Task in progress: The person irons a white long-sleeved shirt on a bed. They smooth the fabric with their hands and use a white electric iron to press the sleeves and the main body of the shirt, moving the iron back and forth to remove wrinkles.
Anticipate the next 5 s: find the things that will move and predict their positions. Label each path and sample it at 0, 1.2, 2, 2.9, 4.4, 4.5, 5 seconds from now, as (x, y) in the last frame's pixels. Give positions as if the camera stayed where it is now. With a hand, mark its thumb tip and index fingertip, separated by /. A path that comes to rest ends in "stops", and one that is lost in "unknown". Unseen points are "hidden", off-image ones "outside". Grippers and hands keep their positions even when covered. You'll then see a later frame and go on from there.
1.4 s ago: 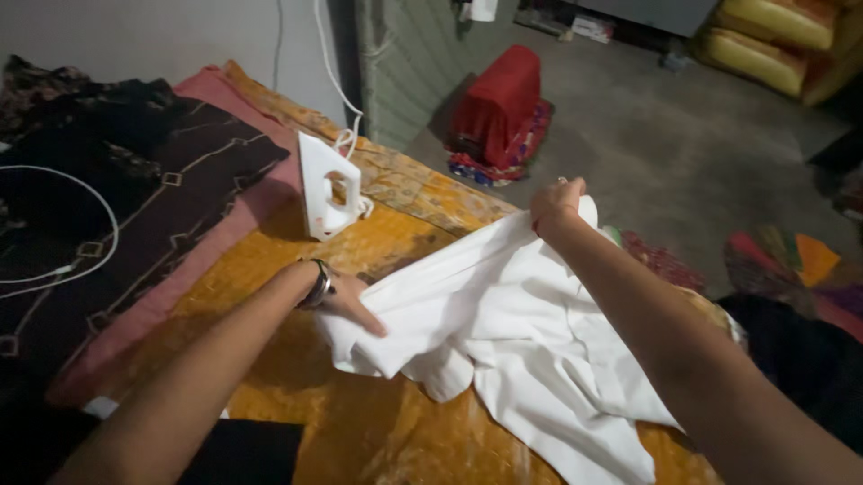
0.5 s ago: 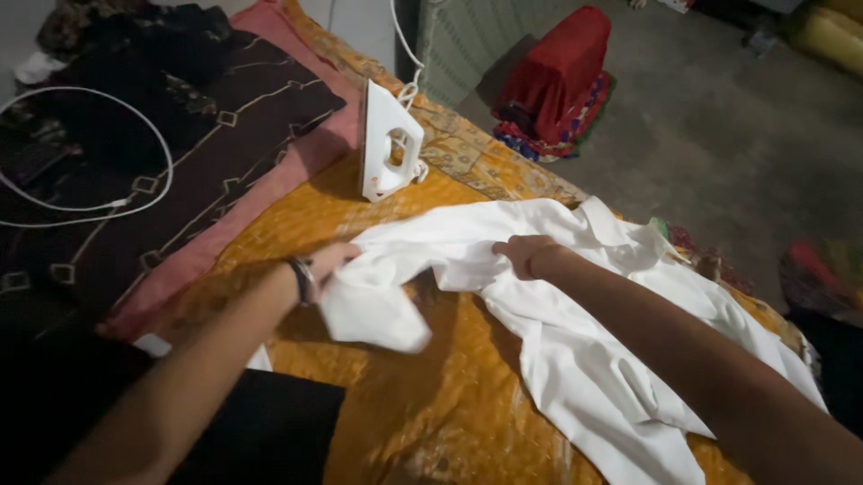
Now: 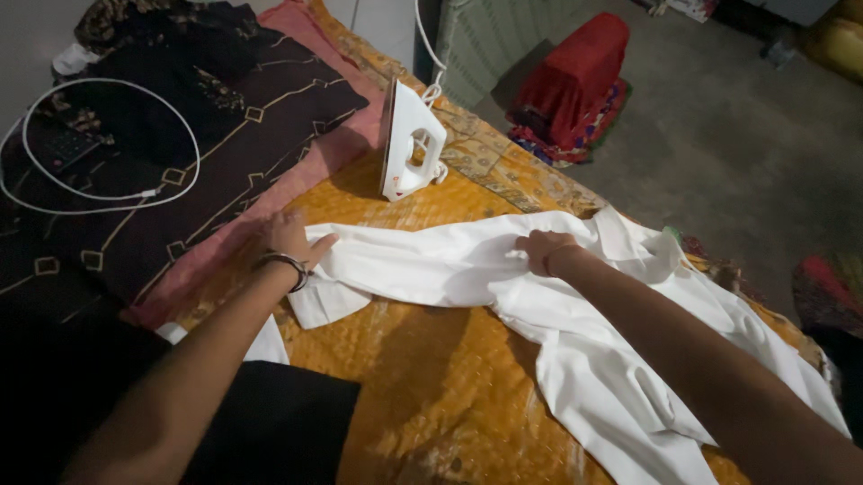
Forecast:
white long-sleeved shirt: (580, 313) (535, 296) (552, 288) (560, 295) (543, 248) (541, 243) (557, 275)
white electric iron: (411, 143) (411, 143) (411, 143) (411, 143) (411, 138) (410, 136) (448, 160)
left hand: (332, 243)/(297, 211) (228, 291)/(220, 273) (216, 250)/(230, 231) (346, 290)/(354, 281) (352, 234)/(354, 231) (354, 250)/(360, 244) (364, 273)/(374, 266)
right hand: (536, 258)/(516, 247) (442, 288)/(436, 267) (520, 233)/(523, 210) (494, 284)/(486, 269) (422, 157)/(437, 131) (418, 147)/(430, 133) (467, 147)/(475, 123)

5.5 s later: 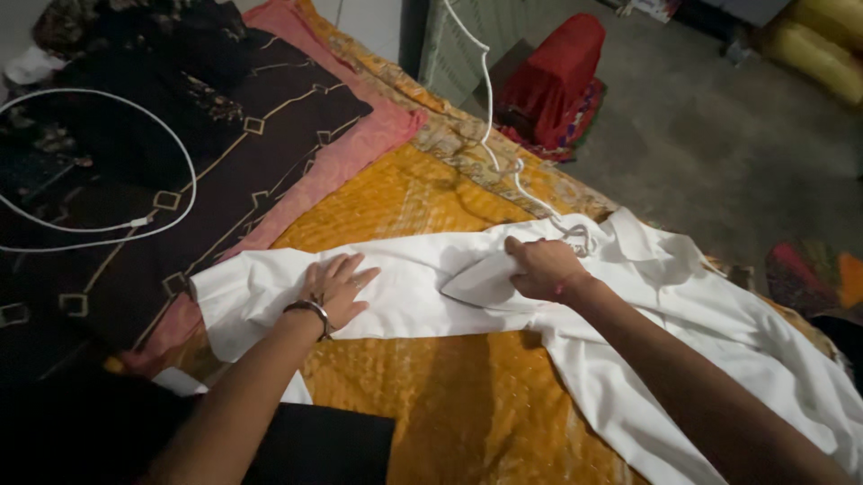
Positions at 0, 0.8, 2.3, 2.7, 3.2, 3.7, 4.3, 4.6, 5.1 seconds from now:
white long-sleeved shirt: (607, 303) (613, 300) (582, 289) (593, 293) (593, 302) (598, 314) (581, 306) (581, 312) (576, 306)
white electric iron: (502, 283) (525, 290) (455, 239) (509, 248) (553, 248) (551, 268) (427, 310) (384, 316) (469, 303)
left hand: (362, 304)/(376, 269) (345, 302)/(370, 272) (330, 241)/(328, 241) (326, 242)/(326, 244) (327, 240)/(323, 240) (336, 253)/(330, 236) (261, 334)/(265, 304) (253, 336)/(231, 301) (211, 354)/(217, 321)
right hand: (518, 279)/(513, 254) (551, 290)/(537, 271) (470, 230)/(468, 218) (523, 232)/(520, 221) (567, 233)/(568, 214) (562, 254)/(560, 235) (434, 294)/(425, 281) (400, 293)/(389, 282) (485, 281)/(475, 263)

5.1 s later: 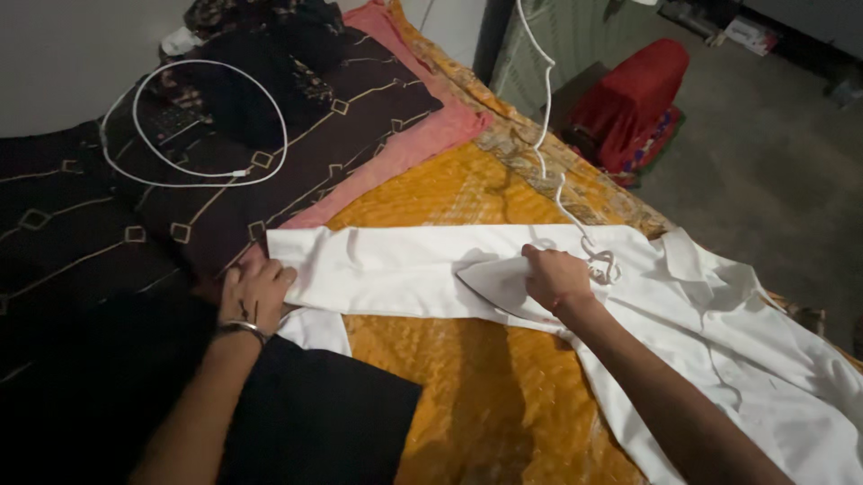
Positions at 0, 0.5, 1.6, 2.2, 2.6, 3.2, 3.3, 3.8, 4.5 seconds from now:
white long-sleeved shirt: (623, 310) (627, 313) (612, 302) (618, 301) (613, 302) (607, 301) (614, 301) (623, 304) (625, 302)
white electric iron: (519, 288) (406, 273) (399, 249) (459, 265) (447, 272) (351, 284) (384, 280) (522, 281) (460, 265)
left hand: (285, 300)/(293, 273) (303, 255)/(284, 246) (267, 230)/(246, 233) (263, 238)/(244, 234) (262, 233)/(243, 235) (257, 236)/(241, 230) (257, 235)/(243, 230) (321, 255)/(324, 237) (360, 271)/(352, 239)
right hand: (534, 275)/(527, 258) (414, 262)/(406, 249) (403, 236)/(404, 221) (473, 251)/(469, 239) (460, 264)/(455, 246) (362, 269)/(357, 259) (394, 265)/(390, 259) (537, 273)/(535, 257) (479, 244)/(474, 236)

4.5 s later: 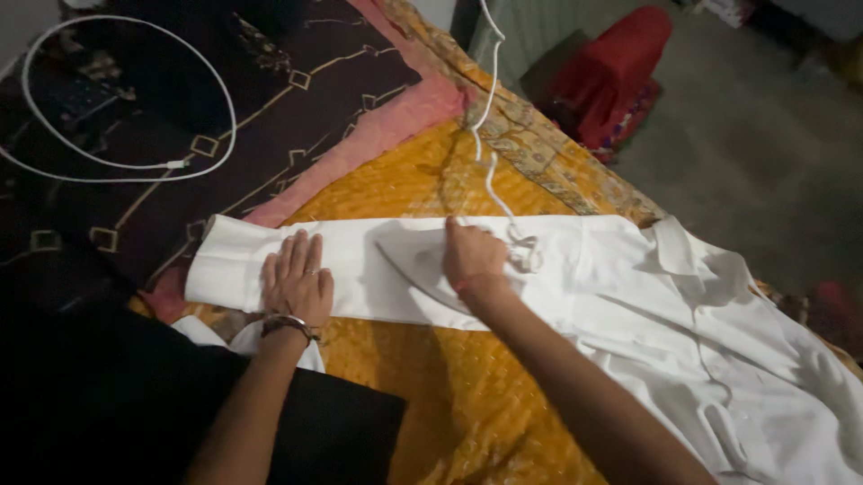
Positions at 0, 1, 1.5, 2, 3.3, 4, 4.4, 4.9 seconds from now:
white long-sleeved shirt: (614, 307) (629, 292) (633, 325) (638, 351) (615, 307) (622, 315) (614, 318) (623, 323)
white electric iron: (438, 267) (481, 258) (580, 263) (681, 302) (546, 161) stops
left hand: (326, 273)/(316, 237) (402, 263)/(394, 228) (404, 263)/(398, 227) (418, 274)/(412, 238) (419, 257)/(403, 223) (438, 265)/(424, 236) (389, 257)/(398, 239) (380, 238)/(375, 233)
right hand: (458, 243)/(453, 234) (470, 245)/(469, 209) (567, 248)/(566, 224) (665, 280)/(667, 259) (555, 169)/(561, 158) (554, 176)/(552, 166) (587, 237)/(590, 216) (619, 252)/(621, 251)

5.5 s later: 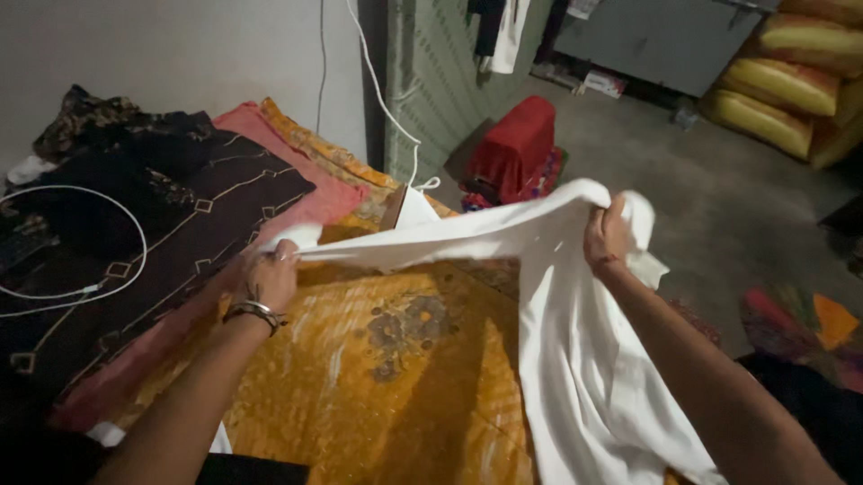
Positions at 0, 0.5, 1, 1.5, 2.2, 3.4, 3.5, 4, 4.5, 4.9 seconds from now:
white long-sleeved shirt: (566, 290) (558, 354) (535, 364) (534, 357) (529, 355) (497, 333) (499, 335) (488, 333) (495, 333) (504, 328)
white electric iron: (411, 212) (411, 212) (411, 212) (411, 212) (370, 251) (278, 351) (307, 348) (294, 363) (266, 376) (386, 358)
left hand: (291, 259)/(286, 256) (261, 410)/(280, 392) (254, 387)/(227, 357) (238, 358)/(231, 351) (214, 355)/(191, 365) (193, 355)/(188, 370) (194, 357)/(188, 368) stops
right hand: (602, 208)/(605, 206) (575, 344)/(572, 333) (535, 345)/(522, 333) (433, 259)/(444, 226) (377, 237)/(385, 219) (252, 355)/(289, 326) (286, 353)/(318, 324) (285, 371)/(313, 332) (254, 387)/(287, 356) (373, 365)/(401, 338)

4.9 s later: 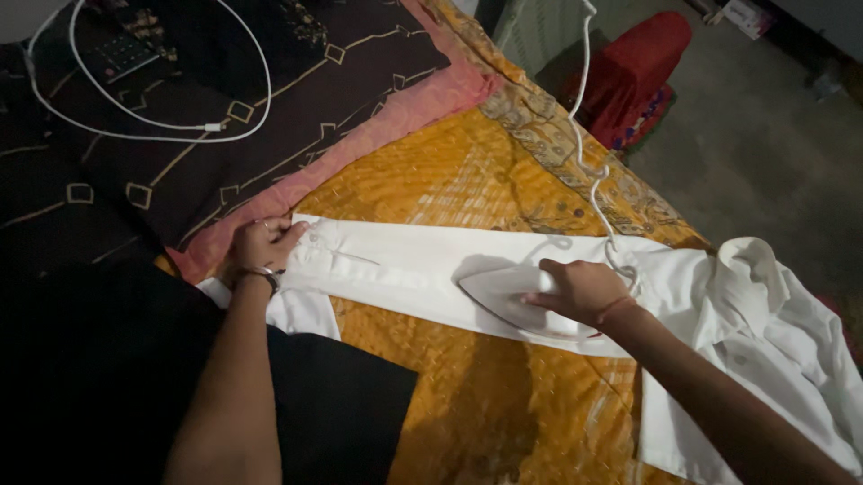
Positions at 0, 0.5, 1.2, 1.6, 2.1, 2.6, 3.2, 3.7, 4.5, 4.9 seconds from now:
white long-sleeved shirt: (654, 303) (642, 314) (672, 324) (649, 318) (655, 324) (659, 327) (684, 330) (702, 344) (698, 331) (673, 324)
white electric iron: (529, 296) (415, 285) (572, 324) (475, 286) (518, 284) (570, 298) (597, 293) (629, 297) (626, 324) (525, 248)
left hand: (304, 227)/(292, 229) (303, 230)/(289, 234) (351, 237)/(331, 208) (382, 261)/(370, 225) (379, 261)/(367, 226) (393, 260)/(383, 224) (468, 274)/(465, 235) (474, 279)/(473, 242) (433, 270)/(431, 237) (381, 247)/(374, 220)
right hand: (519, 301)/(545, 280) (396, 284)/(432, 263) (560, 320)/(589, 303) (452, 271)/(490, 262) (498, 263)/(536, 259) (551, 279)/(587, 284) (580, 271)/(617, 282) (613, 268)/(648, 283) (613, 297)/(643, 304) (549, 246)/(559, 241)

